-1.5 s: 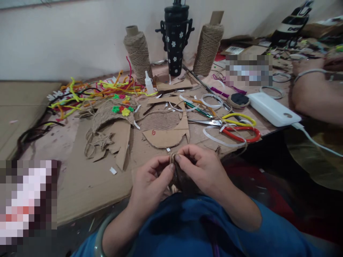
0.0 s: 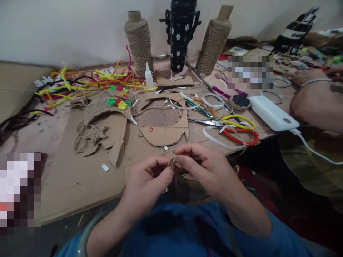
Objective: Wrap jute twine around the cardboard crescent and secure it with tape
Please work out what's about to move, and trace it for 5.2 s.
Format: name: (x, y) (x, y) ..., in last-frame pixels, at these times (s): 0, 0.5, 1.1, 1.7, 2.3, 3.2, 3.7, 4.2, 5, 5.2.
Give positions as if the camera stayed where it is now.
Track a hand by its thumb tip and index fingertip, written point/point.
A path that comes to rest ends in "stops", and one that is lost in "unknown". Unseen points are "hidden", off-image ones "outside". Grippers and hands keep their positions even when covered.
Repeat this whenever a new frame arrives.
twine-edged cardboard crescent: (188, 190) (188, 187) (187, 188) (207, 145) (204, 143) (199, 142) (216, 139) (219, 147) (202, 142) (202, 144)
jute twine strand: (172, 163) (172, 163) (173, 163) (165, 157) (164, 155) (159, 152) (159, 150) (161, 152) (162, 157) (161, 158)
left hand: (176, 166)/(177, 168) (178, 169)/(181, 168) (176, 169)/(183, 170) (162, 152)/(162, 155) (162, 150)/(160, 156) (162, 149)/(158, 153) (166, 154)/(164, 156) (169, 156)/(169, 158) (161, 147)/(157, 153) (160, 147)/(156, 154)
right hand: (177, 158)/(173, 158) (175, 159)/(173, 164) (176, 160)/(174, 163) (172, 162)/(169, 159) (172, 157)/(168, 159) (168, 162)/(160, 156) (165, 150)/(162, 149) (166, 148)/(165, 154) (170, 165)/(167, 161) (170, 165)/(164, 158)

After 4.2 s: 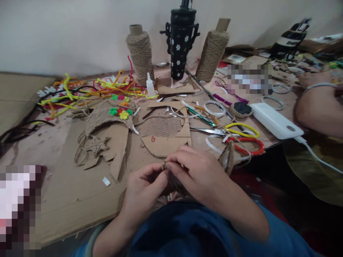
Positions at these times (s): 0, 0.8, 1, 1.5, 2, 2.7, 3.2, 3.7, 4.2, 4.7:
twine-edged cardboard crescent: (225, 161) (207, 156) (207, 158) (206, 156) (196, 169) (204, 167) (198, 160) (194, 157) (197, 160) (198, 161)
jute twine strand: (165, 166) (166, 172) (165, 172) (164, 168) (173, 184) (177, 182) (176, 179) (177, 181) (172, 178) (171, 177)
left hand: (173, 170)/(173, 172) (164, 161)/(160, 167) (164, 161)/(160, 168) (165, 161)/(161, 167) (162, 158)/(157, 166) (169, 165)/(167, 172) (170, 164)/(168, 172) (166, 163)/(165, 171) (170, 169)/(168, 172) (169, 168)/(168, 174)
right hand: (169, 162)/(169, 168) (175, 182)/(171, 177) (175, 181)/(168, 173) (175, 178)/(168, 173) (212, 169)/(215, 160) (205, 172)/(200, 167) (202, 175)/(194, 171) (190, 195)/(185, 192) (192, 188)/(178, 178) (196, 186)/(178, 178)

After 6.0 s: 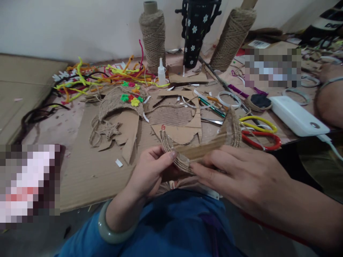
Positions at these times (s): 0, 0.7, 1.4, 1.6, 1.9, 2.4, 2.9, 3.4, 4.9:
twine-edged cardboard crescent: (206, 148) (199, 146) (188, 143) (188, 148) (189, 151) (184, 148) (184, 152) (184, 151) (178, 152)
jute twine strand: (185, 165) (186, 163) (183, 161) (187, 162) (190, 164) (186, 162) (190, 164) (189, 164) (198, 162)
left hand: (181, 152)/(178, 156) (184, 157)/(184, 158) (183, 157)/(184, 159) (184, 159)/(185, 156) (186, 161)/(185, 160) (184, 158)/(186, 157) (184, 160)/(185, 159) (184, 161)/(186, 159) (185, 162)/(183, 165)
right hand: (207, 172)/(196, 169) (213, 164)/(196, 162) (203, 167)/(189, 162) (209, 166)/(192, 161) (212, 163)/(200, 165) (200, 163)/(194, 164) (215, 163)/(200, 164) (213, 161)/(200, 164) (219, 160)/(209, 165)

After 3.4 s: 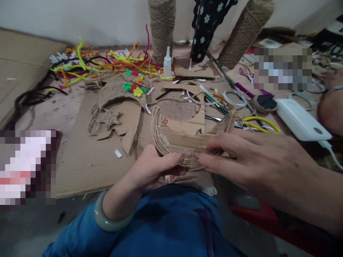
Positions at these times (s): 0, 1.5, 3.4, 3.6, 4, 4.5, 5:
twine-edged cardboard crescent: (188, 146) (181, 146) (159, 132) (159, 134) (161, 134) (157, 129) (153, 129)
jute twine strand: (192, 158) (201, 157) (184, 156) (192, 155) (197, 154) (190, 151) (195, 156)
left hand: (187, 155)/(188, 153) (188, 157)/(185, 160) (185, 151)/(182, 151) (185, 153)/(182, 156) (186, 155)/(183, 158) (181, 146)/(182, 142) (185, 151)/(183, 148)
right hand: (219, 157)/(203, 160) (224, 157)/(212, 161) (204, 157)/(193, 157) (215, 155)/(198, 155) (218, 154)/(208, 157) (205, 153)/(197, 152) (207, 155)/(198, 156)

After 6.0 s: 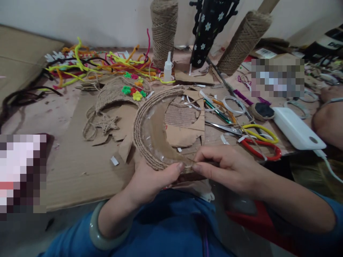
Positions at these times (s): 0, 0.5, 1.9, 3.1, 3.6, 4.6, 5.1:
twine-edged cardboard crescent: (151, 133) (151, 132) (182, 141) (170, 146) (184, 137) (181, 134) (181, 134)
jute twine strand: (191, 168) (191, 166) (200, 180) (168, 190) (176, 180) (199, 179) (195, 179)
left hand: (185, 161)/(187, 155) (185, 161)/(186, 160) (181, 153)/(174, 158) (158, 177)/(159, 169) (165, 156)/(163, 150) (161, 180)/(169, 178) (162, 180)/(170, 178)
right hand: (194, 165)/(202, 175) (194, 162)/(205, 179) (204, 184)/(204, 193) (166, 206)/(158, 198) (190, 195)/(183, 185) (251, 175)/(246, 174) (242, 168)/(241, 164)

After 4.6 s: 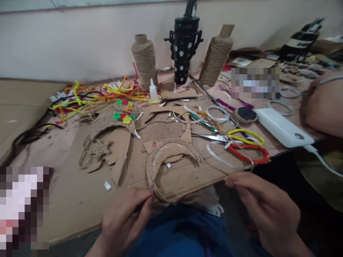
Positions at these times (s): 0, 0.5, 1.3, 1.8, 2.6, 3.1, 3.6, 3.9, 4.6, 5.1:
twine-edged cardboard crescent: (165, 151) (165, 151) (156, 161) (158, 150) (159, 158) (158, 170) (175, 212) (173, 206) (186, 201) (190, 207)
jute twine strand: (185, 195) (180, 195) (165, 207) (149, 194) (145, 200) (141, 213) (169, 219) (161, 227) (178, 208) (183, 215)
left hand: (149, 200)/(155, 197) (150, 200)/(156, 197) (142, 197)/(147, 198) (116, 186)/(117, 179) (136, 166)/(142, 160) (124, 172)/(136, 166) (156, 196)/(167, 192) (168, 202)/(171, 211) (172, 205)/(182, 205) (167, 202)/(173, 197)
right hand: (236, 183)/(230, 183) (227, 177)/(222, 174) (167, 159)/(149, 147) (168, 156)/(154, 136) (168, 170)/(160, 150) (168, 249)/(157, 206) (200, 221)/(184, 211) (187, 244)/(158, 241) (185, 207)/(176, 192) (197, 202)/(184, 201)

